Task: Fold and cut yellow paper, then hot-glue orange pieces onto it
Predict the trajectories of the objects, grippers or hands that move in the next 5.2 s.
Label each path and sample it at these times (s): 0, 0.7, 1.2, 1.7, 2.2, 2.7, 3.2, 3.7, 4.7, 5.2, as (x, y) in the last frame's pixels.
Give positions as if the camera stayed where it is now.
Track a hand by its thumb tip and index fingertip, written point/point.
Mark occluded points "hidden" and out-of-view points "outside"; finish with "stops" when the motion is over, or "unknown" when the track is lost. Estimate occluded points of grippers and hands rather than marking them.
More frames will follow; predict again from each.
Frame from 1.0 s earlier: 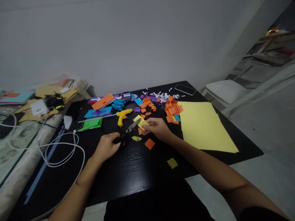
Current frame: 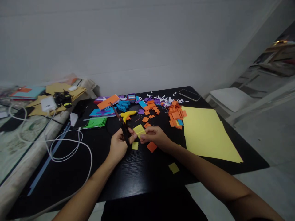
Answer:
black-handled scissors: (123, 124) (126, 127) (131, 128) (134, 131) (135, 132) (135, 132) (136, 131) (135, 131) (136, 133) (135, 128)
folded yellow paper piece: (140, 131) (141, 134) (151, 119) (147, 121) (146, 122) (147, 122) (147, 122) (147, 122) (151, 123) (148, 125)
left hand: (138, 136)/(132, 133) (138, 137)/(133, 136) (133, 139)/(126, 140) (133, 138)/(126, 138) (131, 138)/(127, 139) (131, 138)/(128, 138) (130, 139)/(127, 140) (130, 138)/(126, 141) (131, 140)/(128, 144) (134, 136)/(128, 139)
right hand: (140, 137)/(140, 137) (141, 134)/(139, 133) (151, 120)/(152, 119) (150, 123)/(151, 121) (150, 124)/(150, 122) (150, 124)/(151, 121) (150, 124)/(151, 122) (150, 124)/(152, 122) (150, 123)/(152, 121) (149, 125)/(149, 122)

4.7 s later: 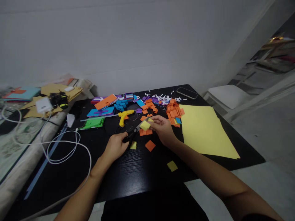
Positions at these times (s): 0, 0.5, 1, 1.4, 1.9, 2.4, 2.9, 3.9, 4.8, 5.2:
folded yellow paper piece: (148, 122) (146, 124) (142, 131) (144, 128) (139, 133) (138, 138) (138, 136) (136, 133) stops
left hand: (129, 140)/(126, 144) (132, 135)/(126, 138) (130, 140)/(130, 135) (132, 140)/(131, 135) (132, 135)/(134, 134) (136, 140)/(136, 141) (134, 138)/(136, 138) (135, 135)/(132, 129) (134, 136)/(134, 136) (134, 137)/(134, 136)
right hand: (147, 122)/(149, 120) (147, 125)/(146, 121) (142, 132)/(141, 128) (144, 128)/(145, 125) (139, 136)/(140, 130) (137, 136)/(137, 135) (138, 136)/(137, 135) (138, 137)/(139, 134) (138, 139)/(139, 125) (137, 137)/(138, 133)

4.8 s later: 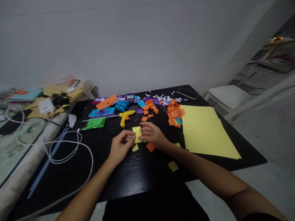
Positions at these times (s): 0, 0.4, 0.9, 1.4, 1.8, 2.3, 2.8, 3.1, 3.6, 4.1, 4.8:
folded yellow paper piece: (137, 134) (138, 134) (146, 124) (157, 115) (156, 115) (151, 119) (145, 130) (143, 133) (151, 127) (149, 122) (145, 129)
yellow hot glue gun: (125, 115) (125, 115) (125, 115) (125, 115) (125, 114) (121, 116) (124, 120) (125, 122) (111, 122) (115, 126) (125, 131)
small purple paper piece: (140, 112) (140, 112) (140, 112) (140, 112) (140, 112) (138, 115) (139, 126) (140, 128) (141, 127) (138, 128) (138, 128)
left hand: (135, 136)/(135, 136) (135, 137)/(135, 136) (137, 139)/(137, 139) (126, 128)/(125, 126) (128, 118)/(123, 121) (120, 120)/(116, 123) (123, 127)/(119, 127) (125, 129)/(121, 127) (121, 129)/(118, 128) (122, 130)/(125, 130) (129, 135)/(129, 134)
right hand: (139, 139)/(140, 125) (138, 137)/(139, 133) (147, 123)/(146, 122) (158, 112)/(158, 111) (158, 112)/(159, 112) (152, 119)/(152, 118) (144, 126)/(143, 127) (143, 129)/(142, 130) (145, 126)/(146, 126) (148, 123)/(149, 120) (143, 130)/(144, 127)

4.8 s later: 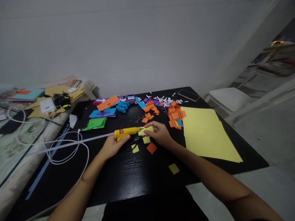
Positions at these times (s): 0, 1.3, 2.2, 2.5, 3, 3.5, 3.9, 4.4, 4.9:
folded yellow paper piece: (146, 131) (139, 141) (147, 128) (146, 129) (145, 131) (145, 133) (145, 132) (146, 130) (148, 128)
yellow hot glue gun: (126, 132) (121, 129) (96, 122) (116, 129) (125, 133) (127, 134) (126, 132) (125, 132) (123, 131)
left hand: (130, 136)/(130, 136) (127, 130)/(131, 136) (99, 120)/(109, 120) (122, 131)/(125, 134) (130, 138)/(130, 137) (131, 138)/(130, 138) (130, 137)/(127, 140) (129, 136)/(125, 142) (128, 135)/(126, 136)
right hand: (144, 132)/(145, 128) (140, 144)/(139, 120) (147, 129)/(149, 119) (145, 131)/(148, 124) (144, 130)/(144, 130) (143, 133)/(145, 129) (144, 132)/(146, 129) (146, 131)/(147, 127) (147, 129)/(149, 125)

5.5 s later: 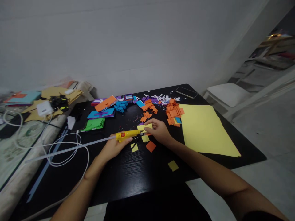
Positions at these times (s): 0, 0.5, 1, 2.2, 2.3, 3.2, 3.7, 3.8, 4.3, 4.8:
folded yellow paper piece: (145, 128) (146, 127) (147, 124) (148, 124) (148, 123) (144, 130) (144, 133) stops
yellow hot glue gun: (127, 134) (125, 133) (116, 127) (114, 126) (111, 129) stops
orange paper square: (151, 146) (151, 146) (151, 146) (151, 146) (151, 146) (135, 138) (137, 137) stops
left hand: (131, 138)/(132, 137) (129, 137)/(130, 137) (123, 130)/(119, 134) (122, 133)/(116, 134) (139, 143)/(135, 144) (134, 134)/(135, 135) (136, 134)/(137, 134) (136, 134)/(136, 135) (135, 134)/(134, 135) (136, 134)/(132, 131)
right hand: (144, 129)/(145, 126) (145, 127)/(146, 124) (146, 124)/(148, 122) (147, 124)/(149, 121) (147, 123)/(150, 121) (143, 131)/(145, 127) (140, 135)/(141, 132) stops

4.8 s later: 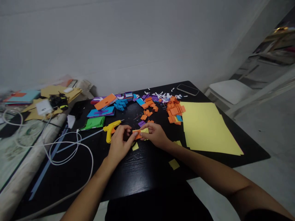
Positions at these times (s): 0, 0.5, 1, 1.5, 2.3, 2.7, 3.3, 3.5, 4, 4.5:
left hand: (136, 133)/(132, 129) (139, 139)/(137, 129) (137, 138)/(137, 128) (138, 136)/(137, 130) (138, 135)/(137, 137) (139, 135)/(138, 137) (138, 136)/(136, 134) (138, 136)/(138, 131) (138, 136)/(136, 131) (137, 136)/(133, 128)

